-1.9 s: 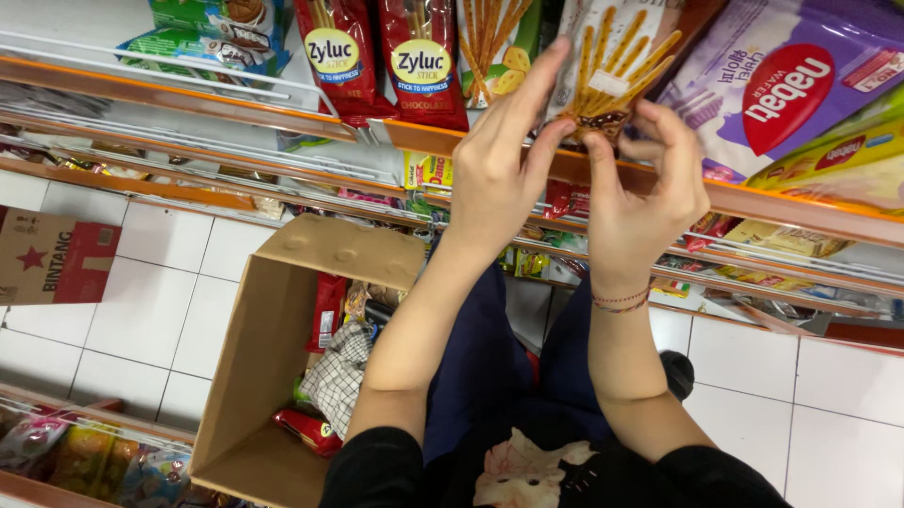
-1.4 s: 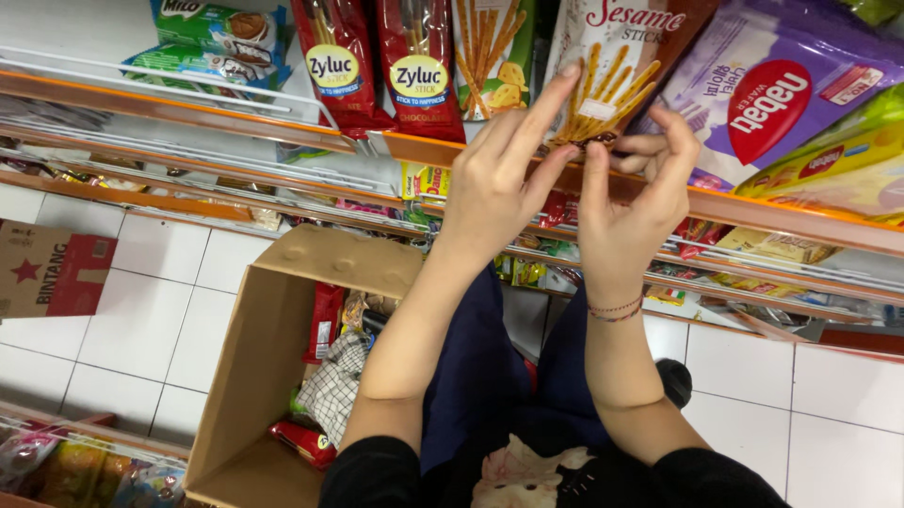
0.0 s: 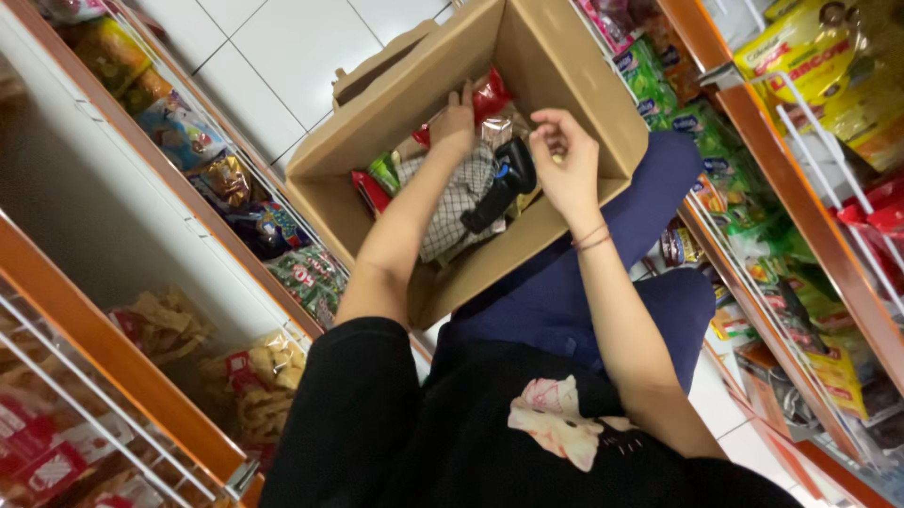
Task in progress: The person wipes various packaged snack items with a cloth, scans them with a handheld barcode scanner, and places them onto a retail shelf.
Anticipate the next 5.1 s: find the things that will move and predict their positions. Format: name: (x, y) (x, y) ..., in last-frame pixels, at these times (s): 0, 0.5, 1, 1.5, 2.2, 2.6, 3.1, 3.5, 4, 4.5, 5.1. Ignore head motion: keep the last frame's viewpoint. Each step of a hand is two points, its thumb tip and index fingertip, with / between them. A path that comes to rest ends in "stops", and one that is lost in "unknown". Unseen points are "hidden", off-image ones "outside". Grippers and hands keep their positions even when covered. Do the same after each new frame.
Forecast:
red Zyluc stick pack: (477, 102) (496, 122) (582, 135) (701, 181) outside outside outside outside outside outside outside
left hand: (469, 126)/(464, 91) (485, 148)/(479, 122) (609, 159)/(601, 88) (709, 137)/(707, 108) (795, 253)/(838, 187) outside outside outside outside outside outside
right hand: (534, 135)/(534, 120) (521, 154)/(546, 95) (540, 179)/(595, 120) (617, 238)/(700, 192) outside outside outside outside outside outside outside

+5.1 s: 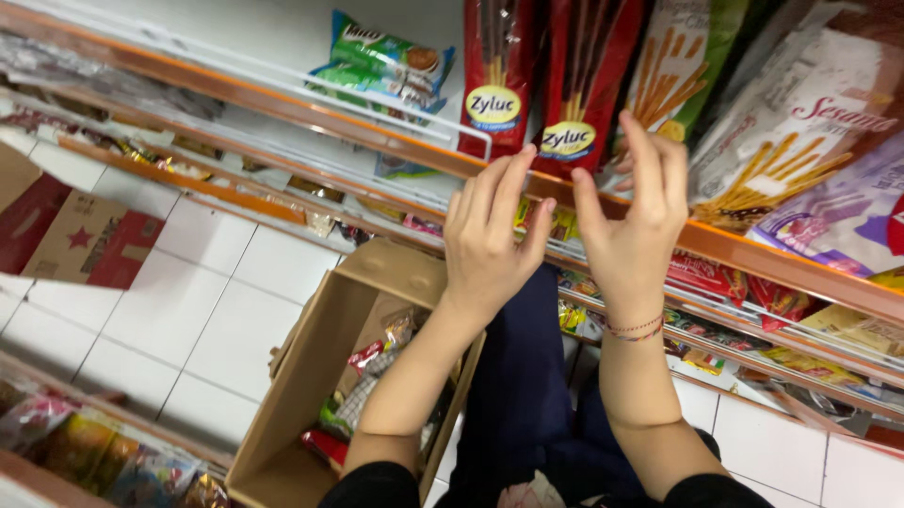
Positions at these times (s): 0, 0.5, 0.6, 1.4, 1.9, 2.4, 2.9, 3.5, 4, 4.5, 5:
red Zyluc stick pack: (326, 447) (326, 447) (326, 447) (326, 447) (297, 423) (296, 402) (283, 434) (395, 335) (398, 337) (402, 341) (371, 370)
pale green cloth: hidden hidden hidden hidden hidden hidden hidden (349, 331) (359, 334) (349, 333) (308, 369)
left hand: (544, 200)/(524, 147) (370, 337)/(361, 325) (342, 359)/(333, 348) (364, 365)/(362, 357) (345, 420)/(340, 411) (314, 418)/(309, 408) (293, 395)/(253, 381) (369, 344)/(371, 328) (373, 345)/(353, 341) (341, 347)/(331, 343) (329, 405)/(286, 385)
right hand: (581, 172)/(622, 120) (388, 307)/(379, 283) (360, 338)/(346, 319) (342, 358)/(330, 347) (339, 349)/(329, 340) (330, 348)/(331, 356) (333, 404)/(315, 366) (414, 292)/(404, 279) (411, 296)/(405, 269) (422, 282)/(405, 281) (393, 318)/(388, 288)

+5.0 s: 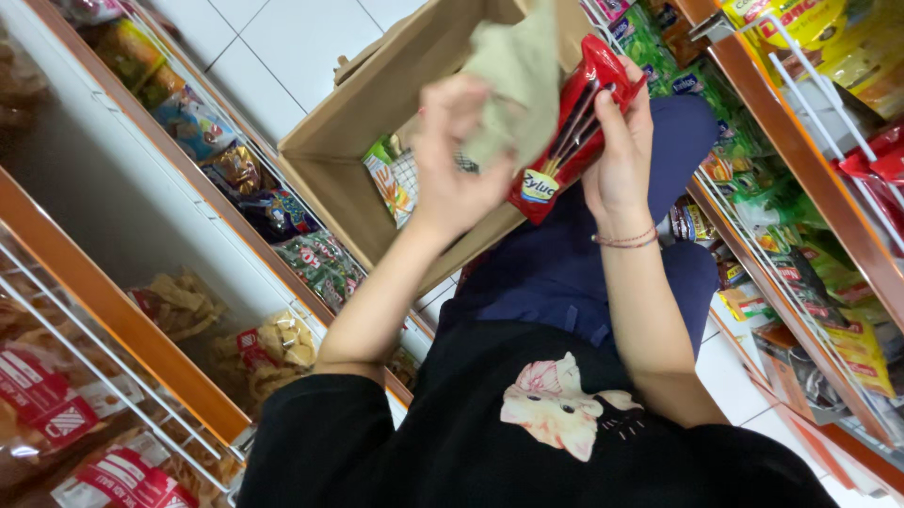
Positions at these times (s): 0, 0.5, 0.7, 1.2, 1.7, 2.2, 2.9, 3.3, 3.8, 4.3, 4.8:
red Zyluc stick pack: (576, 130) (616, 111) (619, 136) (627, 195) (780, 138) (733, 157) (741, 136) (728, 136) (696, 119) (666, 140) (620, 147)
pale green cloth: (511, 85) (559, 113) (626, 139) (638, 133) (576, 209) (567, 199) (618, 210) (683, 125) (621, 187) (493, 138) (528, 150)
white checkered cloth: (405, 176) (405, 176) (405, 176) (405, 176) (405, 176) (405, 176) (405, 176) (405, 176) (405, 176) (405, 176) (460, 199)
left hand: (506, 145)/(476, 91) (595, 163)/(563, 103) (632, 198)/(641, 123) (641, 170)/(662, 92) (591, 228)/(607, 188) (616, 242)/(596, 166) (631, 239)/(665, 195) (702, 167)/(743, 102) (626, 223)/(669, 193) (503, 122)/(499, 112) (466, 208)/(466, 150)
right hand: (605, 89)/(613, 49) (655, 110)/(629, 72) (618, 145)/(610, 97) (670, 129)/(650, 85) (895, 155)/(860, 95) (817, 141)/(813, 99) (825, 109)/(774, 80) (727, 124)/(683, 109) (770, 113)/(722, 53) (769, 105)/(721, 72) (704, 98)/(649, 84)

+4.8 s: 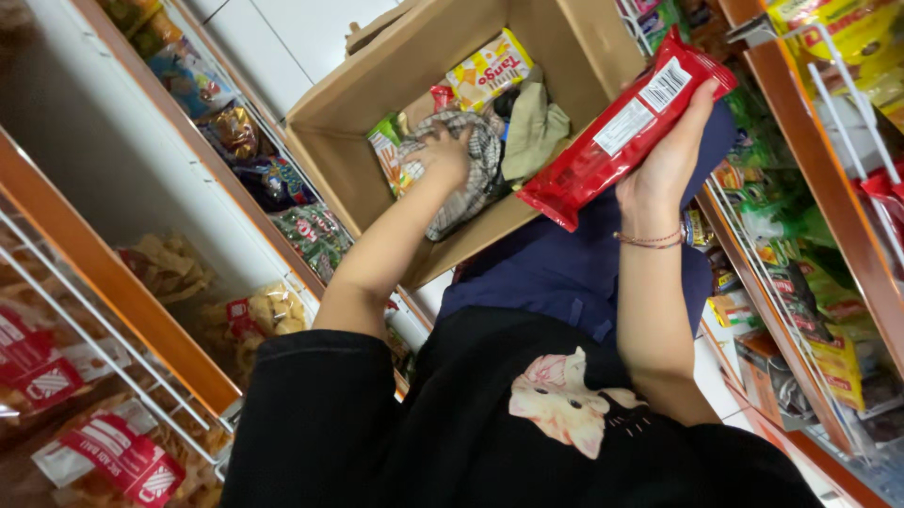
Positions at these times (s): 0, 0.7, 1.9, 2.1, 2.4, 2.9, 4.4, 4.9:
red Zyluc stick pack: (626, 130) (584, 80) (691, 128) (719, 133) (686, 142) (699, 121) (615, 110) (601, 79)
white checkered cloth: (455, 169) (420, 127) (554, 184) (511, 166) (588, 169) (606, 205) (449, 117) (445, 112)
left hand: (463, 185)/(468, 125) (501, 167)/(499, 108) (542, 199)/(532, 173) (499, 150)/(492, 114) (573, 227)/(548, 125) (567, 236)/(608, 230) (500, 145)/(497, 78) (564, 105)/(571, 52)
right hand: (719, 84)/(663, 66) (606, 73)/(593, 30) (818, 130)/(780, 54) (883, 149)/(843, 74) (818, 133)/(765, 74) (797, 97)/(738, 52) (710, 78)/(687, 25) (586, 111)/(593, 62)

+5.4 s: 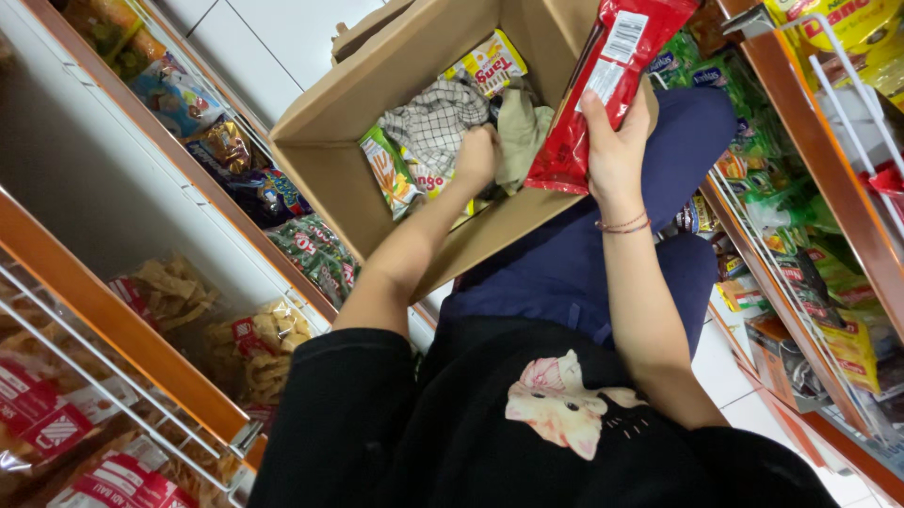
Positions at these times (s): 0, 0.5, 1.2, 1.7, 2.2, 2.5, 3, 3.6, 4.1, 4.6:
red Zyluc stick pack: (607, 85) (602, 80) (641, 106) (651, 143) (657, 128) (638, 120) (678, 98) outside outside outside
black handheld barcode scanner: (492, 127) (499, 132) (528, 110) (583, 180) (509, 110) (511, 125) hidden hidden hidden hidden
left hand: (494, 140)/(496, 138) (517, 153)/(489, 138) (529, 184)/(518, 133) (554, 235)/(567, 187) (507, 150)/(498, 117) (497, 156)/(495, 115) (655, 181)/(652, 86) (901, 205)/outside outside outside
right hand: (589, 96)/(614, 63) (589, 92)/(611, 57) (626, 145)/(645, 71) (653, 189)/(670, 101) (644, 167)/(682, 76) (630, 176)/(672, 71) (694, 164)/(726, 85) (845, 194)/outside outside outside

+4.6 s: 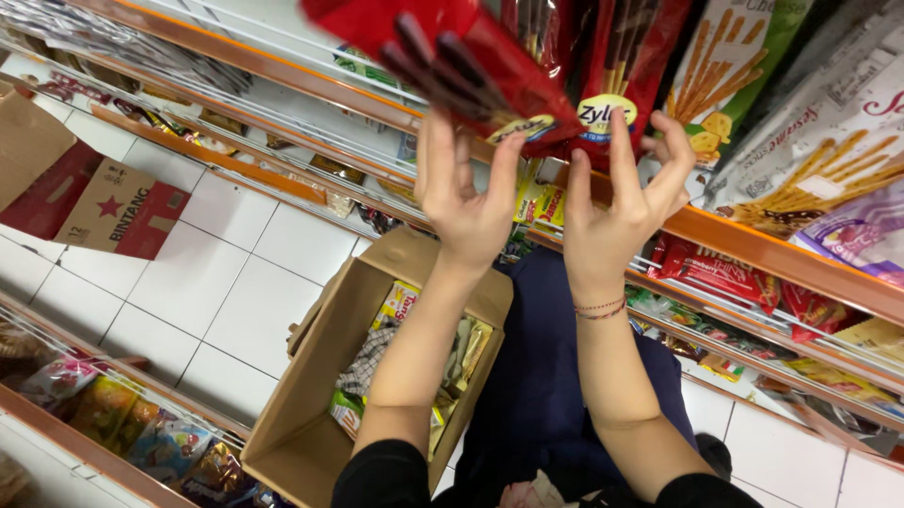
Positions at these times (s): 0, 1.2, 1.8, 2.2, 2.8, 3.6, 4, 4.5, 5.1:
red Zyluc stick pack: (621, 68) (644, 63) (649, 37) (650, 38) (644, 35) hidden hidden hidden hidden
red Zyluc stick pack: (452, 68) (571, 54) (579, 20) (588, 23) (573, 28) hidden hidden hidden hidden
yellow and white Tango wafer pack: (400, 303) (400, 303) (400, 303) (400, 303) (400, 303) (400, 303) (400, 303) (373, 305) (361, 316)
left hand: (516, 131)/(453, 76) (557, 130)/(534, 43) (560, 122)/(575, 75) (555, 125)/(569, 85) (542, 166)/(552, 113) (340, 366)/(329, 350) (357, 360)/(347, 327) (362, 323)/(354, 335) (352, 329)/(342, 324)
right hand: (572, 158)/(616, 114) (594, 147)/(630, 108) (596, 150)/(633, 107) (599, 150)/(637, 105) (594, 154)/(613, 116) (364, 335)/(350, 323) (356, 341)/(346, 335) (377, 329)/(369, 320) (386, 327)/(383, 303)

